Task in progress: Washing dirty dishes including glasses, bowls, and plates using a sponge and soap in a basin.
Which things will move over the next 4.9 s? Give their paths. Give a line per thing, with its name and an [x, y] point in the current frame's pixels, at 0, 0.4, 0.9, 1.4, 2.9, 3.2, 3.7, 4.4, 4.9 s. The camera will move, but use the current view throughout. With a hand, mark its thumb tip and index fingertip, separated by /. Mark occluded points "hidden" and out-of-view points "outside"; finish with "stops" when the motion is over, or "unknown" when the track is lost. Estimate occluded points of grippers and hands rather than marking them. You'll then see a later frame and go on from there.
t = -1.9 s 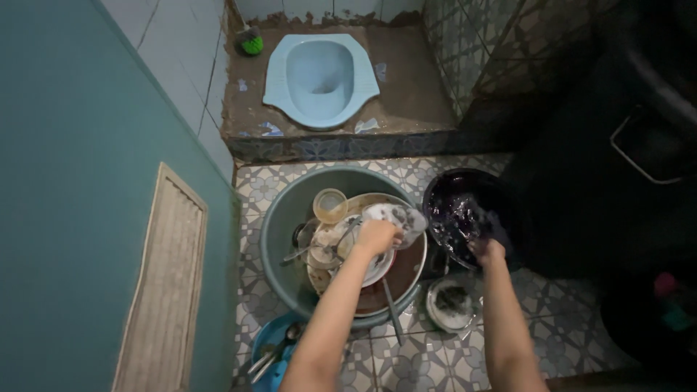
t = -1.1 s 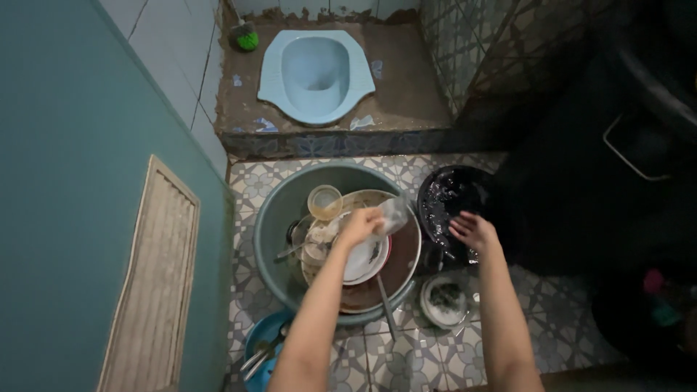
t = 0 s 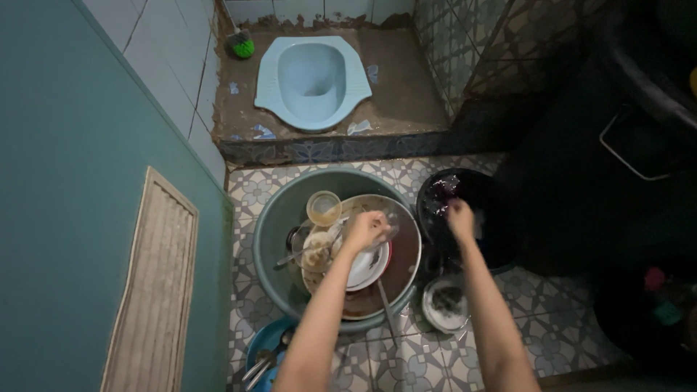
clear glass plate: [375, 223] [377, 216] [371, 231] [382, 220] [457, 220] [457, 220] [454, 218] [458, 220] hidden
left hand: [388, 225]/[385, 225] [383, 237]/[386, 236] [381, 242]/[385, 232] [376, 251]/[379, 231] [347, 216]/[347, 218] [336, 223]/[337, 226] [332, 235]/[332, 233] [314, 248]/[313, 246] [311, 253]/[301, 240]
right hand: [446, 206]/[446, 203] [442, 204]/[440, 218] [388, 249]/[386, 247] [385, 249]/[385, 243] [453, 229]/[457, 228] [459, 237]/[460, 237] [451, 247]/[452, 244] [460, 236]/[457, 231] [376, 237]/[379, 220]

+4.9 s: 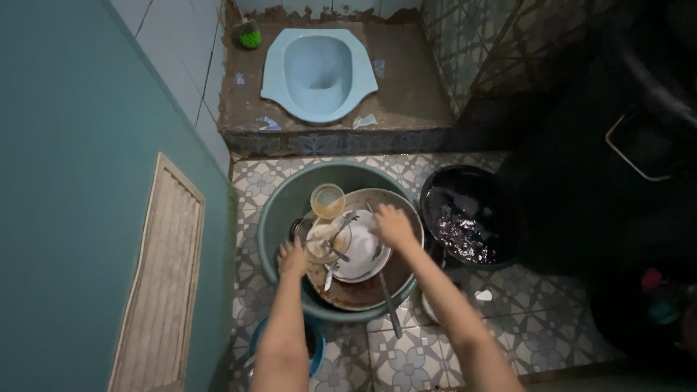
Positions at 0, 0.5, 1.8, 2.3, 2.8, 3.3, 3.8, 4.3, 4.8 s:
bunch of metal spoons and fork: [334, 237] [325, 232] [324, 223] [350, 214] [366, 217] [370, 217] [365, 221] [368, 216] [396, 221]
left hand: [308, 247]/[297, 234] [308, 246]/[300, 236] [331, 227]/[336, 230] [355, 225]/[355, 226] [368, 233]/[368, 232] [357, 228]/[358, 224] [351, 231]/[353, 227] [359, 226]/[360, 219] [388, 236]/[387, 238]
right hand: [373, 232]/[377, 216] [352, 223]/[343, 209] [430, 201]/[424, 198] [458, 212]/[449, 212] [378, 202]/[375, 195] [452, 212]/[448, 214] [382, 198]/[378, 204] [449, 238]/[440, 244] [444, 287]/[452, 282]

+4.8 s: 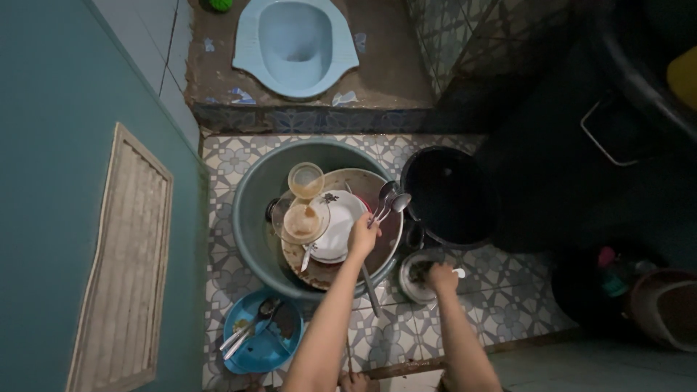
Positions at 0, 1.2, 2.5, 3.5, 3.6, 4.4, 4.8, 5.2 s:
bunch of metal spoons and fork: [387, 206] [348, 194] [337, 192] [343, 209] [342, 207] [327, 206] [321, 203] [323, 210]
dark green soapy sponge: [425, 273] [428, 273] [347, 189] [346, 178] [348, 179] [346, 178] [343, 184] [324, 194]
left hand: [377, 221]/[375, 224] [348, 215]/[347, 215] [342, 211]/[339, 211] [344, 224]/[342, 224] [344, 224]/[341, 225] [327, 225]/[327, 219] [322, 225]/[320, 225] [328, 225]/[326, 222]
right hand: [428, 272]/[435, 266] [418, 275]/[429, 271] [345, 199]/[356, 179] [350, 189]/[350, 174] [354, 187]/[353, 173] [348, 187]/[348, 176] [342, 195]/[345, 182] [336, 198]/[333, 187]

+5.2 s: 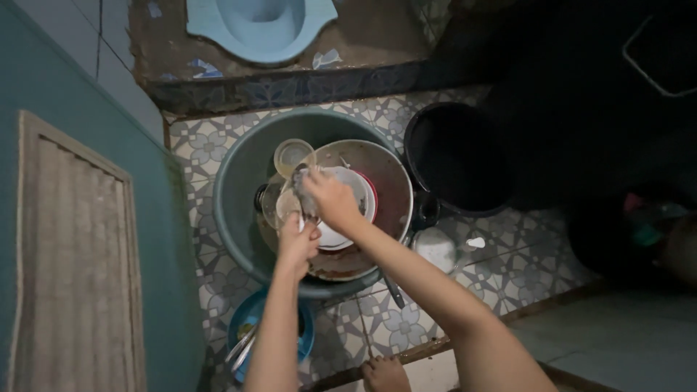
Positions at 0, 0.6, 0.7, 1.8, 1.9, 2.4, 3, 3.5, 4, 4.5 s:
bunch of metal spoons and fork: [305, 204] [328, 202] [325, 197] [308, 209] [311, 211] [292, 203] [309, 218] [311, 226] [294, 208] [296, 217]
dark green soapy sponge: [305, 188] [331, 161] [344, 158] [313, 191] [324, 186] [337, 191] [313, 187] [302, 194] [304, 186] [302, 214]
left hand: [314, 222]/[311, 218] [327, 225]/[326, 220] [326, 225]/[325, 217] [293, 224]/[298, 218] [291, 226]/[296, 220] [267, 226]/[275, 220] [276, 231]/[286, 224] [277, 237]/[286, 228] [267, 230]/[273, 221] [283, 214]/[287, 205]
right hand: [320, 187]/[316, 174] [331, 164]/[329, 156] [342, 162]/[342, 155] [314, 191]/[318, 174] [319, 193]/[322, 181] [333, 191]/[337, 181] [313, 187]/[316, 169] [305, 195]/[301, 176] [304, 191]/[297, 168] [290, 224]/[289, 208]

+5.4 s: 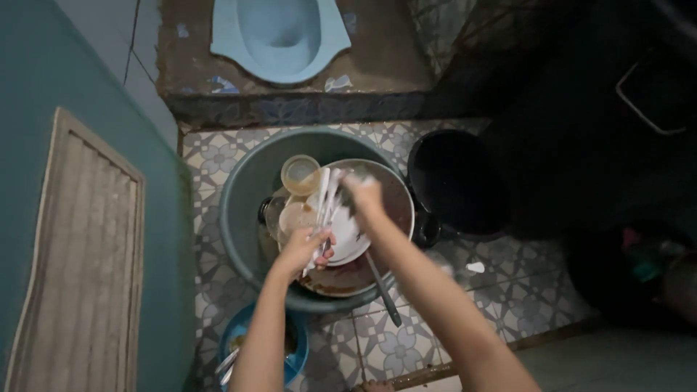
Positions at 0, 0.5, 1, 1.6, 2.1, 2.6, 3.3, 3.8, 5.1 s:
bunch of metal spoons and fork: [325, 212] [329, 200] [315, 226] [305, 224] [313, 194] [410, 216] [370, 216] [347, 198] [333, 206]
dark green soapy sponge: [352, 189] [316, 222] [308, 208] [313, 202] [419, 213] [454, 245] [442, 263] stops
left hand: [326, 230]/[329, 242] [320, 227]/[323, 233] [299, 234]/[298, 236] [285, 226]/[285, 224] [313, 218]/[313, 217] [407, 236]/[413, 244] [377, 233]/[383, 238] [356, 214]/[362, 215] [343, 215]/[346, 211]
right hand: [343, 179]/[342, 177] [313, 221]/[309, 199] [313, 206]/[314, 199] [311, 210]/[318, 204] [413, 194]/[409, 207] [462, 232]/[450, 238] [444, 252]/[438, 259] [466, 188]/[463, 200] [409, 158]/[400, 153]

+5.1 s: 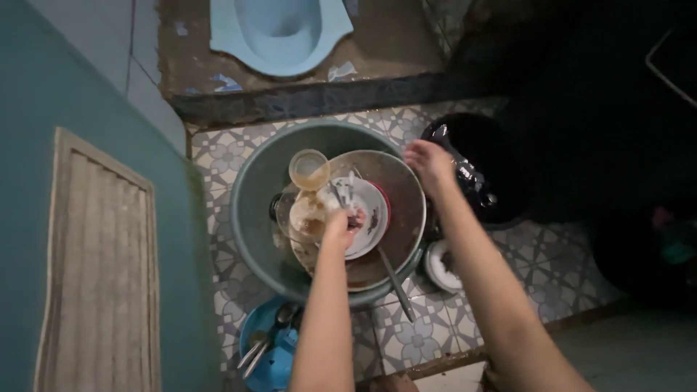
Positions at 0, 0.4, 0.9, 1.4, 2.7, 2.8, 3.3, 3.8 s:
bunch of metal spoons and fork: [345, 204] [349, 200] [353, 198] [360, 215] [459, 172] hidden hidden hidden
left hand: [356, 212]/[359, 208] [349, 208]/[357, 211] [357, 202]/[362, 200] [360, 206]/[363, 215] [318, 243]/[323, 242] [316, 240]/[319, 238] [311, 232]/[306, 227] [311, 240]/[291, 230]
right hand: [421, 151]/[412, 146] [476, 186]/[464, 183] [355, 204]/[346, 205] [373, 218]/[366, 209] [450, 174]/[456, 167] [439, 165]/[445, 159] [367, 194]/[370, 189] [348, 231]/[353, 227]

